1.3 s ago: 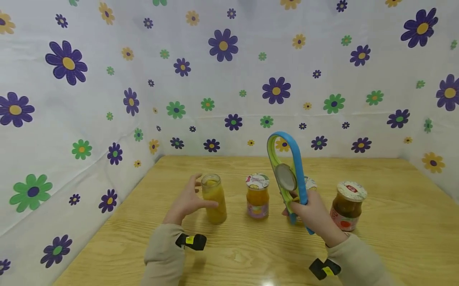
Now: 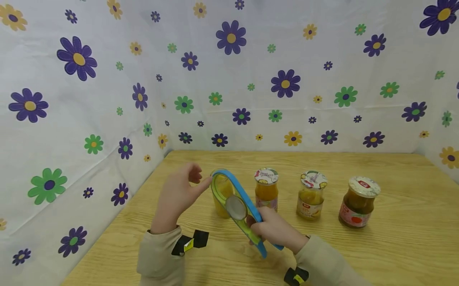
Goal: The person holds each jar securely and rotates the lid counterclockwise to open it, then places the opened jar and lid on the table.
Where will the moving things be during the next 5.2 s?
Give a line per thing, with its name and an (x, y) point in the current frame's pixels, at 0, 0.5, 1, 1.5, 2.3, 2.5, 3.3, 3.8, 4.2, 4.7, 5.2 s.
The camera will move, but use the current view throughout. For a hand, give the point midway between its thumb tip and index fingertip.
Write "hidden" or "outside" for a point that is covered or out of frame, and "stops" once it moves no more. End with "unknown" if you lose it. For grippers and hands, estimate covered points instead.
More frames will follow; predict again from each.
blue and green jar opener: (240, 207) (226, 214) (223, 220) (224, 223) (225, 222) (225, 222) (238, 196) (293, 180) (299, 177) stops
small gold lid with white underside: (236, 208) (223, 216) (221, 221) (221, 226) (231, 227) (231, 227) (231, 227) (231, 227) (231, 227) (231, 227) (239, 225)
left hand: (202, 175) (183, 178) (184, 185) (187, 187) (192, 189) (193, 189) (198, 188) (216, 194) (225, 203) (233, 213) (230, 224)
right hand: (244, 223) (234, 228) (233, 230) (233, 232) (235, 232) (234, 232) (252, 213) (295, 200) (302, 197) stops

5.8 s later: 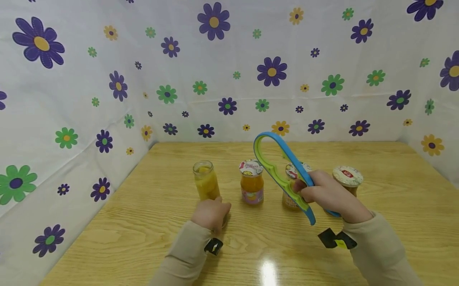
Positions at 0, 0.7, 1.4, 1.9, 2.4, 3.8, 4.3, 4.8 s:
blue and green jar opener: (284, 170) (283, 170) (284, 171) (285, 170) (287, 171) (297, 156) stops
small gold lid with white underside: hidden hidden (216, 219) (220, 222) (220, 223) (204, 217) stops
left hand: (213, 219) (213, 214) (208, 214) (210, 217) (211, 218) (237, 179) (240, 175) (247, 173)
right hand: (287, 189) (286, 189) (287, 191) (289, 190) (292, 191) (292, 173) stops

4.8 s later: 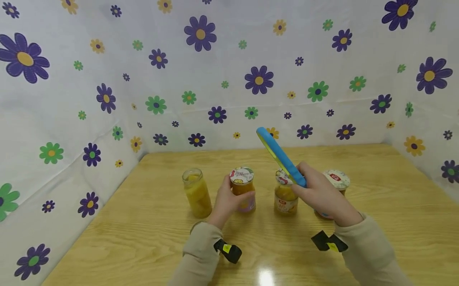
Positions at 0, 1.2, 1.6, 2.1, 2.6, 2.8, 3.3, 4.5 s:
blue and green jar opener: (283, 159) (281, 160) (281, 162) (279, 163) (278, 164) (277, 164) (277, 165) (267, 196)
orange fruit jar with purple label: (244, 193) (246, 198) (247, 201) (250, 206) (252, 211) (253, 212) (254, 217) (253, 220)
white lid with pink and green print: (242, 175) (244, 180) (246, 183) (248, 188) (251, 193) (252, 194) (252, 198) (250, 198)
left hand: (238, 180) (240, 184) (242, 187) (247, 194) (250, 199) (251, 201) (250, 206) (248, 207)
right hand: (281, 179) (280, 179) (280, 180) (281, 181) (281, 182) (280, 183) (281, 183) (274, 195)

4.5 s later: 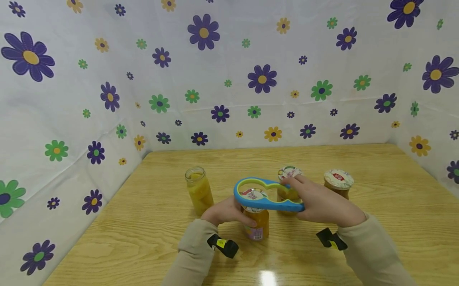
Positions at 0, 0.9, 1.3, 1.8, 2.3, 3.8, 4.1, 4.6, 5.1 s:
blue and green jar opener: (270, 195) (273, 200) (273, 200) (272, 200) (272, 201) (270, 201) (269, 200) (268, 195) (269, 180)
orange fruit jar with purple label: (256, 219) (256, 220) (256, 220) (256, 221) (256, 221) (256, 221) (256, 221) (254, 215) (248, 199)
white lid with pink and green print: (253, 197) (253, 197) (254, 197) (254, 197) (254, 198) (252, 198) (252, 198) (251, 192) (253, 173)
left hand: (250, 206) (250, 205) (251, 204) (251, 205) (250, 204) (250, 204) (249, 203) (249, 197) (250, 178)
right hand: (277, 195) (280, 199) (282, 198) (284, 202) (282, 199) (285, 198) (285, 197) (286, 193) (288, 186)

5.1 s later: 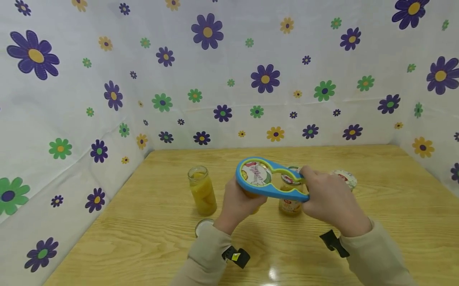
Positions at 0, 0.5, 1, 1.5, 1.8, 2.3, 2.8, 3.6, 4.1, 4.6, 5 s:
blue and green jar opener: (273, 180) (260, 183) (261, 182) (266, 183) (270, 185) (271, 187) (272, 188) (270, 192) (270, 195) (270, 197) (270, 199)
orange fruit jar with purple label: (252, 199) (250, 203) (249, 207) (247, 211) (249, 213) (251, 215) (251, 217) (250, 221) (249, 223) (249, 225) (249, 228)
white lid with pink and green print: (256, 173) (245, 174) (246, 174) (250, 178) (253, 181) (255, 182) (255, 184) (254, 189) (253, 192) (253, 195) (253, 197)
left hand: (253, 178) (245, 173) (244, 176) (251, 182) (256, 185) (257, 188) (256, 189) (256, 194) (255, 198) (255, 204) (253, 208)
right hand: (291, 186) (280, 195) (278, 192) (283, 191) (289, 191) (295, 191) (296, 192) (293, 194) stops

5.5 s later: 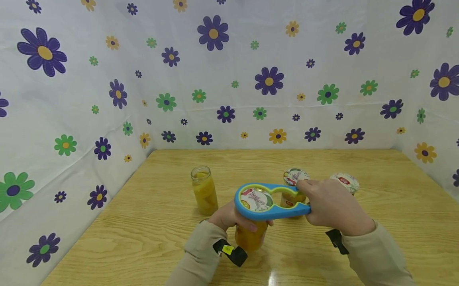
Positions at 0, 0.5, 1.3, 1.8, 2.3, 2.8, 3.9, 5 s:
blue and green jar opener: (273, 202) (273, 204) (275, 203) (277, 199) (278, 192) (275, 192) (273, 193) (276, 189)
orange fruit jar with purple label: (252, 230) (252, 233) (254, 233) (258, 229) (261, 221) (259, 218) stops
white lid with pink and green print: (255, 200) (256, 202) (258, 202) (260, 196) (262, 187) (260, 189) (258, 190) (261, 184)
left hand: (255, 212) (255, 215) (258, 213) (261, 204) (262, 192) (260, 193) stops

